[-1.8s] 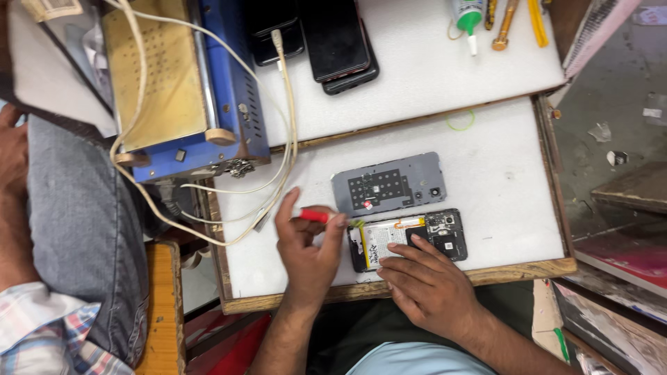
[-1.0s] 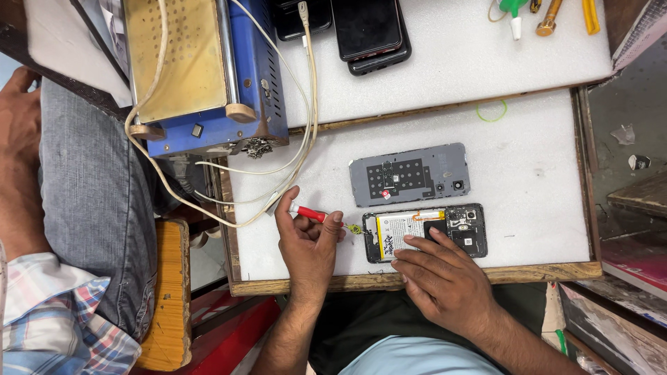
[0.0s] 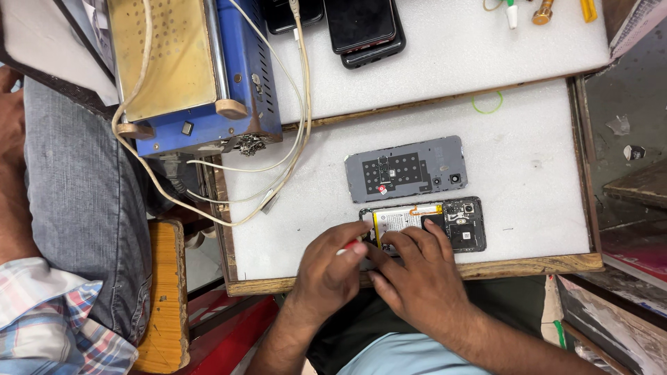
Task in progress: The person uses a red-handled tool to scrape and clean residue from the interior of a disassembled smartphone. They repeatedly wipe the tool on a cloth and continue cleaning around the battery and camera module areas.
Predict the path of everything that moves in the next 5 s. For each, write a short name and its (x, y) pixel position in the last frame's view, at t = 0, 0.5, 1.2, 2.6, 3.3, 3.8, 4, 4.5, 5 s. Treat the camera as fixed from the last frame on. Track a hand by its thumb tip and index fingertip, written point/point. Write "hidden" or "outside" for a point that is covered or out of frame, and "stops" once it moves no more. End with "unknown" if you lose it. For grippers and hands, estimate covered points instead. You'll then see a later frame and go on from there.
red-handled precision screwdriver: (353, 245) hidden hidden (345, 181) (331, 207) (349, 256) (351, 263) (363, 274) (342, 276)
left hand: (364, 247)/(362, 243) (360, 251)/(380, 239) (357, 246)/(372, 230) (350, 185)/(315, 158) (341, 209)/(301, 184) (359, 260)/(320, 233) (362, 268)/(321, 241) (381, 276)/(344, 260) (360, 271)/(325, 268)
right hand: (375, 281)/(372, 254) (368, 278)/(376, 250) (369, 275)/(371, 245) (410, 270)/(405, 265) (405, 264)/(404, 256) (397, 267)/(399, 256) (396, 267)/(400, 259) (397, 266)/(400, 259) (398, 264)/(395, 243)

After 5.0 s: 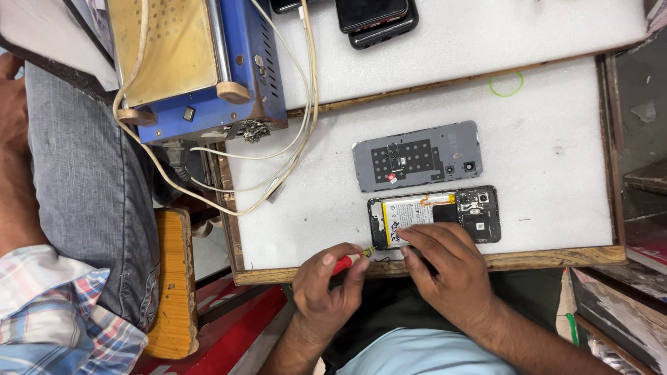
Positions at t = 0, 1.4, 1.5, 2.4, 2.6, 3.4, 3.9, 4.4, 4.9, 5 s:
red-handled precision screwdriver: (348, 261) (364, 258) (369, 250) (370, 256) (369, 251) (359, 277) (367, 279) (356, 266) (351, 243) (354, 242)
left hand: (367, 258)/(331, 252) (370, 267)/(385, 259) (378, 270)/(379, 259) (371, 272)/(386, 263) (371, 268)/(385, 257) (371, 279)/(335, 261) (384, 279)/(351, 269) (370, 262)/(331, 264) (367, 240)/(338, 235) (367, 241)/(340, 236)
right hand: (406, 251)/(404, 230) (437, 184)/(430, 171) (437, 186)/(429, 169) (432, 172)/(431, 163) (424, 171)/(423, 157) (399, 270)/(403, 259) (401, 268)/(404, 258) (398, 276)/(407, 237) (419, 255)/(418, 238) (418, 256)/(418, 239)

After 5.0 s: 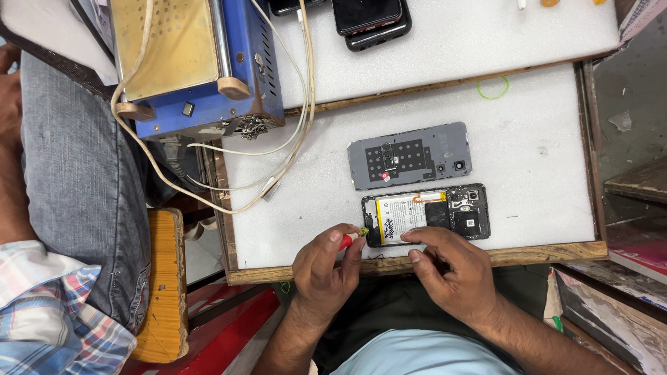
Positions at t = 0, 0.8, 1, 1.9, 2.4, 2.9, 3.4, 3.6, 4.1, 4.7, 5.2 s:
red-handled precision screwdriver: (349, 239) hidden hidden hidden hidden (365, 234) (351, 249) (345, 256) (367, 267) (364, 267) (356, 239)
left hand: (362, 239)/(336, 231) (357, 248)/(366, 233) (368, 251)/(366, 234) (355, 256)/(379, 239) (359, 255)/(377, 235) (369, 260)/(378, 240) (369, 252)/(367, 226) (357, 258)/(321, 237) (380, 269)/(353, 252) (380, 267)/(345, 259) (370, 238)/(344, 229)
right hand: (412, 253)/(411, 237) (418, 194)/(412, 179) (414, 184)/(403, 173) (418, 192)/(404, 167) (415, 179)/(404, 165) (407, 188)/(400, 175) (423, 231)/(422, 219) (407, 259)/(406, 250) (399, 264)/(405, 253) (397, 271)/(404, 245) (429, 253)/(426, 232)

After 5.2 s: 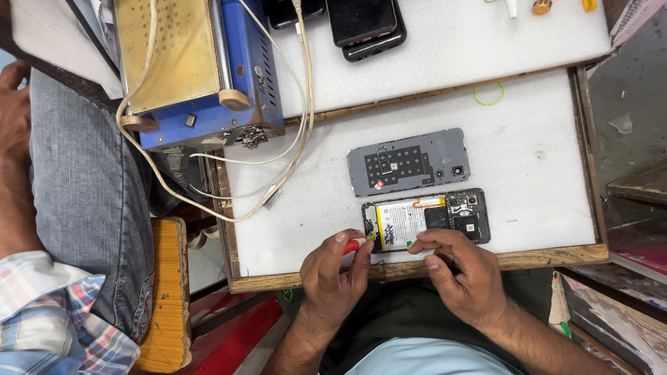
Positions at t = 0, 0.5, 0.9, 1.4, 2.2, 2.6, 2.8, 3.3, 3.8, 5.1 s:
red-handled precision screwdriver: (355, 244) (368, 246) hidden hidden hidden hidden hidden hidden hidden (374, 274)
left hand: (370, 243)/(343, 234) (381, 255)/(391, 244) (373, 252)/(378, 237) (368, 251)/(380, 237) (365, 258)/(382, 240) (372, 247)/(370, 235) (376, 257)/(372, 239) (379, 250)/(378, 234) (383, 260)/(377, 242) (388, 279)/(357, 255)
right hand: (429, 257)/(426, 236) (426, 245)/(418, 231) (411, 201)/(402, 188) (416, 197)/(397, 175) (401, 186)/(404, 170) (425, 252)/(429, 245) (418, 272)/(409, 265) (406, 278)/(411, 266) (403, 277)/(410, 266) (406, 272)/(410, 260)

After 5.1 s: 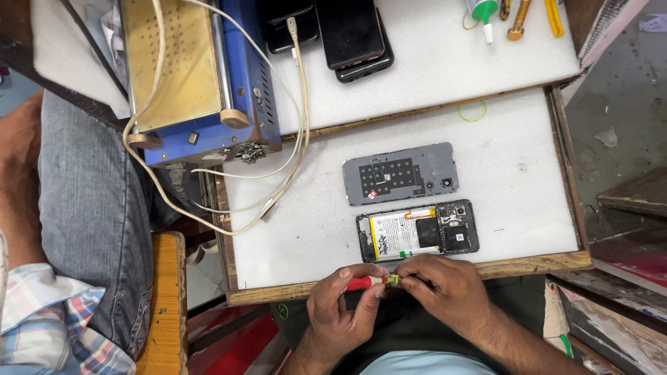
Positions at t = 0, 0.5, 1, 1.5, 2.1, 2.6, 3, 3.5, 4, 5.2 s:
red-handled precision screwdriver: (368, 282) (383, 292) (346, 247) (364, 247) hidden hidden hidden hidden hidden hidden
left hand: (382, 287)/(351, 264) (398, 292)/(370, 288) (362, 242)/(333, 240) (379, 255)/(374, 247) (368, 252)/(388, 228) (365, 250)/(383, 231) (375, 245)/(367, 224) (371, 245)/(369, 225) (379, 251)/(379, 228) (374, 250)/(395, 238)
right hand: (402, 282)/(405, 270) (402, 281)/(405, 267) (409, 273)/(412, 264) (407, 278)/(411, 274) (403, 290)/(409, 286) stops

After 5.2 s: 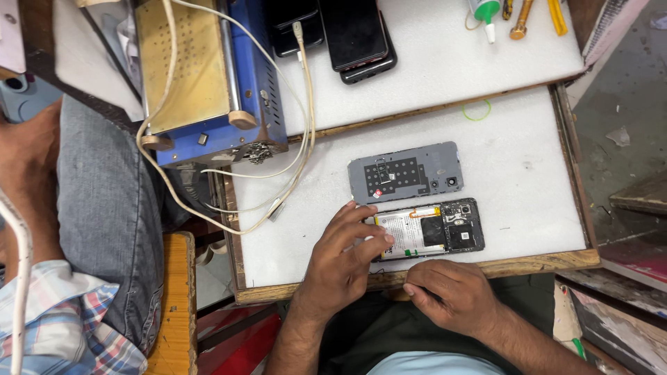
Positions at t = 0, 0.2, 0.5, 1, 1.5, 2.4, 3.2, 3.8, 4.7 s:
red-handled precision screwdriver: hidden hidden (363, 215) (361, 178) (350, 254) (388, 286) (363, 272) (378, 277) (374, 270)
left hand: (377, 248)/(396, 235) (384, 251)/(396, 237) (368, 220)/(368, 193) (368, 182)/(348, 151) (361, 253)/(321, 226) (408, 291)/(385, 287) (377, 270)/(351, 267) (391, 282)/(400, 279) (388, 282)/(384, 272)
right hand: (405, 286)/(411, 282) (406, 287)/(412, 282) (407, 285)/(412, 282) (409, 285)/(415, 282) (406, 277)/(408, 262) (408, 279)/(410, 268) (416, 272)/(409, 250) (417, 275)/(410, 254) (417, 274)/(408, 260)

